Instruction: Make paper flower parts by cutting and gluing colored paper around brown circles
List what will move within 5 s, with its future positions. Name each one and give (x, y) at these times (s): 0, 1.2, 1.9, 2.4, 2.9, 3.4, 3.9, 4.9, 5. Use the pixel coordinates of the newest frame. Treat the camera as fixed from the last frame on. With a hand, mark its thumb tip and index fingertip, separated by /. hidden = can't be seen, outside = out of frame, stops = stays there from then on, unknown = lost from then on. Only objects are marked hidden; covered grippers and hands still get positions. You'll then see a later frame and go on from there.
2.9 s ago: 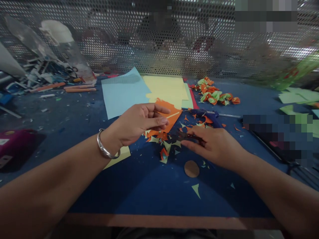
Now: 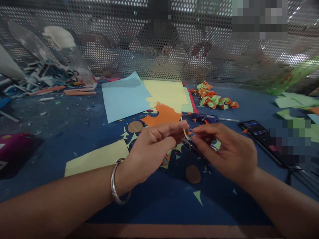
thin yellow paper strip: (186, 134) hidden (189, 141) (189, 140) (188, 140) (188, 144) stops
left hand: (179, 142)/(191, 126) (183, 146)/(186, 146) (184, 146)/(186, 150) (186, 146)/(186, 150) (186, 147)/(186, 153) (185, 148)/(186, 154) (185, 150)/(185, 156) (183, 151)/(183, 156) (182, 151)/(183, 157)
right hand: (196, 136)/(193, 133) (192, 147)/(189, 147) (196, 139)/(193, 140) (194, 136)/(193, 137) (193, 138)/(189, 139) (191, 140)/(187, 141) stops

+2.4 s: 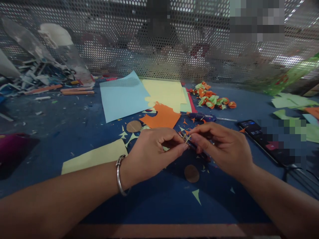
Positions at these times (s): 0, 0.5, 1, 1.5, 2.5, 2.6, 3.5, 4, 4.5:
thin yellow paper strip: (187, 139) (187, 139) (187, 144) (187, 144) (187, 144) (187, 145) (188, 145) (189, 146) (188, 143)
left hand: (185, 145)/(184, 150) (184, 146)/(184, 153) (184, 147)/(185, 154) (184, 150)/(184, 156) (181, 150)/(182, 156) (181, 151)/(182, 156) (183, 147)/(184, 154) (187, 151)/(186, 156) (183, 149)/(184, 153)
right hand: (193, 135)/(191, 136) (191, 138)/(187, 139) (189, 139)/(186, 140) (189, 140)/(187, 144) (189, 141)/(186, 142) (189, 141)/(186, 143) (189, 138)/(187, 145) (188, 137)/(190, 147) (191, 134)/(192, 148)

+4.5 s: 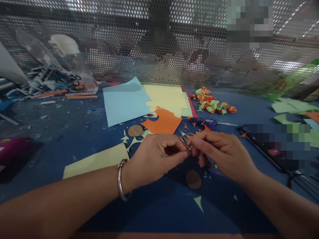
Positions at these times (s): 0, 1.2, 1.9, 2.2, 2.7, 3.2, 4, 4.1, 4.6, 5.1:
small dark thread snips: (191, 147) (192, 149) (191, 148) (191, 149) (193, 153) (197, 159) (196, 157) stops
left hand: (185, 154)/(186, 158) (186, 156)/(184, 152) (188, 153)/(182, 148) (188, 153)/(182, 149) (189, 157)/(185, 154) (191, 163)/(186, 149) (189, 157)/(181, 144) (188, 157)/(182, 145) (188, 158)/(185, 150) (188, 157)/(182, 149)
right hand: (192, 139)/(194, 153) (191, 140)/(193, 152) (191, 143)/(190, 150) (189, 146)/(187, 149) (189, 145)/(189, 151) (191, 143)/(193, 150) (191, 144)/(193, 151) (191, 144)/(193, 151) (188, 143)/(191, 151) (193, 138)/(193, 151)

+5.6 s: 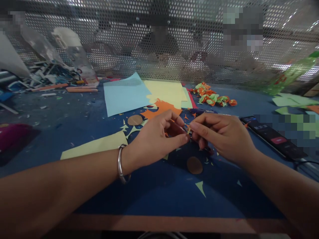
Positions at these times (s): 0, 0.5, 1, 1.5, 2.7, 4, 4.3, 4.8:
small dark thread snips: (196, 140) (197, 141) (196, 140) (195, 132) (198, 134) stops
thin yellow paper strip: (188, 132) (183, 121) (162, 110) (164, 117) (163, 117) (173, 126) (174, 126) (174, 130)
thin blue paintbrush: hidden hidden hidden hidden (201, 148) (210, 116) (206, 110) (203, 113)
left hand: (190, 138)/(183, 129) (185, 128)/(178, 118) (167, 116)/(163, 113) (171, 122)/(164, 119) (168, 120)/(162, 118) (178, 131)/(172, 129) (179, 131)/(175, 128) (183, 132)/(173, 130)
right hand: (189, 125)/(193, 136) (194, 121)/(197, 131) (194, 135)/(199, 139) (199, 137)/(205, 140) (198, 135)/(202, 138) (207, 112)/(212, 119) (202, 111)/(203, 108) (193, 113)/(198, 114)

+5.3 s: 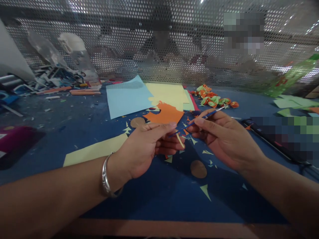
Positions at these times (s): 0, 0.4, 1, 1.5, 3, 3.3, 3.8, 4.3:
thin blue paintbrush: (206, 117) (206, 118) (207, 118) (209, 117) (211, 122) (212, 124) stops
left hand: (179, 122)/(180, 136) (186, 132)/(180, 144) (180, 123)/(180, 141) (187, 133)/(181, 145) (181, 132)/(179, 130) (181, 135)/(178, 128) (182, 138)/(179, 126) (178, 135)/(177, 126)
right hand: (195, 119)/(201, 119) (195, 119)/(202, 120) (196, 120)/(203, 119) (196, 120)/(205, 119) (192, 127)/(194, 131) (194, 126)/(197, 133) (192, 128)/(197, 135) (192, 129)/(196, 135)

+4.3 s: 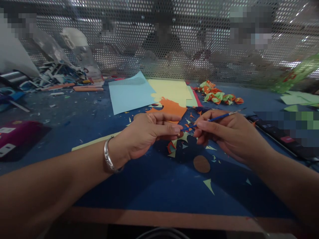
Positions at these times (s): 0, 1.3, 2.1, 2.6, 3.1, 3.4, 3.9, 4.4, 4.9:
thin blue paintbrush: (217, 119) (218, 121) (225, 114) (225, 115) (245, 116) (247, 118) stops
left hand: (182, 130)/(180, 121) (183, 135)/(181, 124) (179, 125)/(175, 120) (177, 125)/(172, 117) (185, 135)/(178, 124) (188, 136)/(178, 125) (189, 136)/(179, 124) (188, 134)/(179, 124) (187, 135)/(179, 119)
right hand: (196, 123)/(200, 129) (195, 126)/(197, 132) (204, 118)/(207, 124) (203, 127)/(211, 135) (207, 121)/(207, 129) (205, 123)/(204, 130) stops

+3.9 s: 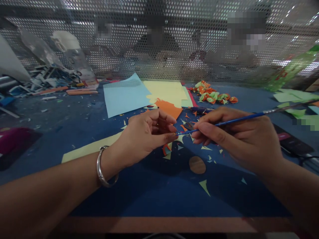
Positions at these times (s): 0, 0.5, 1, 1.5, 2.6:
thin yellow paper strip: (176, 134) (176, 133) (174, 134) (171, 127) (170, 121)
thin blue paintbrush: (238, 119) (238, 120) (238, 120) (232, 129) (240, 155)
left hand: (182, 137)/(173, 126) (181, 136)/(172, 125) (180, 137)/(173, 121) (180, 132)/(167, 114) (176, 123)/(168, 114)
right hand: (198, 125)/(198, 134) (198, 126)/(197, 133) (198, 126)/(197, 133) (196, 132)/(193, 132) (196, 139)/(189, 136)

